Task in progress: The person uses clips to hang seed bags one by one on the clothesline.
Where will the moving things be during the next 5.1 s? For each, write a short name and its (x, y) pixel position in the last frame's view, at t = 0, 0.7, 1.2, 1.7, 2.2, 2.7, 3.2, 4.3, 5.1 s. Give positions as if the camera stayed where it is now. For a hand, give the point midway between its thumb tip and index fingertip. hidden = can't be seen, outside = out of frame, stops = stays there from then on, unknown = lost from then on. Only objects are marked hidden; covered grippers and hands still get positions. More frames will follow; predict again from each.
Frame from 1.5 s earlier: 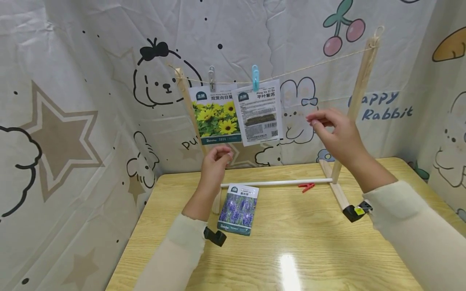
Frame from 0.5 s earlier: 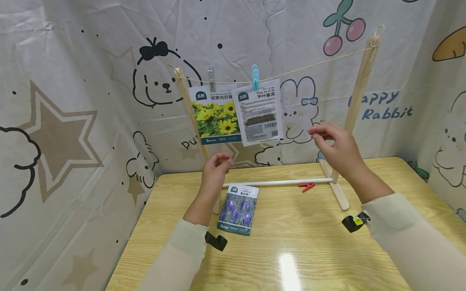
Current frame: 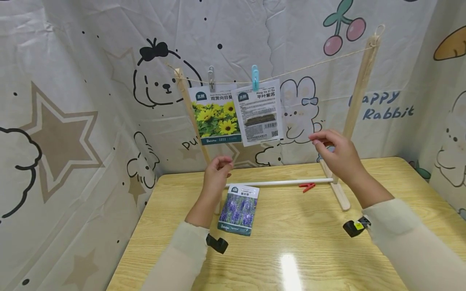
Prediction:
left hand: (232, 161) (232, 165) (233, 167) (232, 171) (232, 175) (232, 181) (230, 184) (233, 190) (231, 196)
right hand: (309, 139) (309, 148) (309, 152) (308, 158) (308, 165) (308, 172) (306, 178) (300, 189) (302, 192)

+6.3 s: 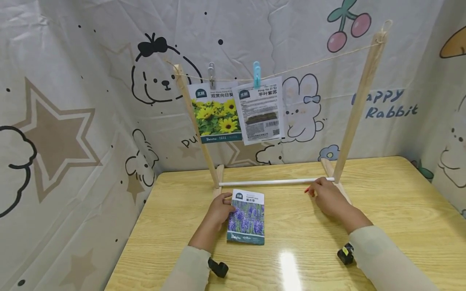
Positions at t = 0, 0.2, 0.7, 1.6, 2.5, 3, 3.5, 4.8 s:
lavender seed packet: (246, 217) (246, 217) (248, 217) (253, 215) (256, 209) (257, 205) (257, 198) (257, 187)
red clothespin: (307, 191) (307, 191) (311, 191) (314, 191) (315, 188) (316, 188) (317, 187) (320, 182)
left hand: (233, 200) (234, 201) (236, 202) (240, 200) (242, 195) (243, 193) (242, 188) (242, 177)
right hand: (310, 193) (311, 194) (310, 194) (307, 192) (306, 187) (306, 187) (306, 186) (311, 181)

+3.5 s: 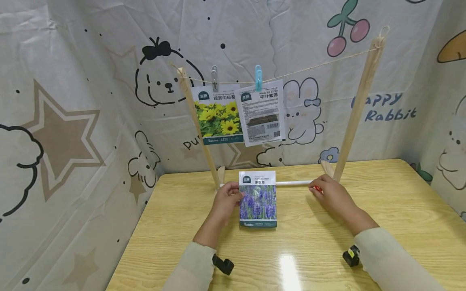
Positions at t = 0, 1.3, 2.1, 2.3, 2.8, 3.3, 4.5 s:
lavender seed packet: (258, 199) (258, 188) (262, 184) (264, 182) (266, 180) (269, 178) (278, 174)
red clothespin: (317, 188) (320, 183) (322, 177) (322, 176) (325, 173) (325, 170) (327, 167)
left hand: (243, 189) (243, 178) (247, 174) (248, 172) (251, 170) (253, 169) (259, 165)
right hand: (307, 188) (311, 182) (313, 176) (315, 175) (317, 173) (318, 171) (321, 163)

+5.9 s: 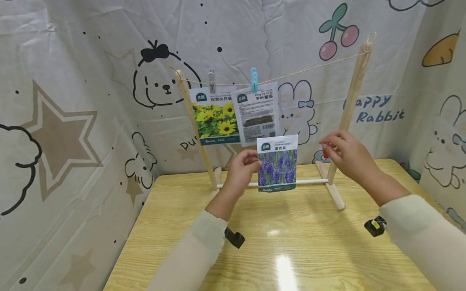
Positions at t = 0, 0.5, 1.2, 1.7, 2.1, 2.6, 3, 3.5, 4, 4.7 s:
lavender seed packet: (277, 163) (279, 159) (285, 154) (288, 149) (292, 143) (296, 136) (297, 132) (297, 125) (298, 121) (299, 116)
red clothespin: (325, 154) (325, 149) (328, 140) (330, 133) (332, 130) (332, 128) (333, 124) (334, 119) (333, 113) (331, 97)
left hand: (260, 158) (261, 152) (267, 147) (270, 141) (273, 137) (276, 130) (276, 126) (277, 120) (277, 116) (278, 113)
right hand: (319, 146) (318, 143) (321, 135) (322, 129) (325, 126) (326, 123) (326, 120) (327, 115) (326, 110) (324, 93)

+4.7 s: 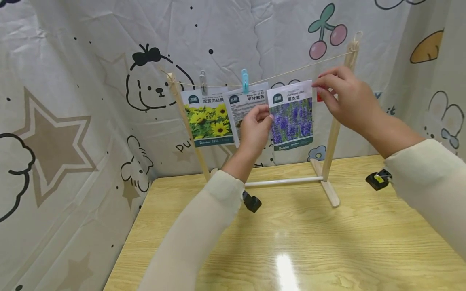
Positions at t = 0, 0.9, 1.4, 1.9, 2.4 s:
red clothespin: (320, 95) (305, 71) (297, 61) (292, 69) (291, 73)
right hand: (314, 92) (305, 67) (299, 56) (293, 60) (290, 64)

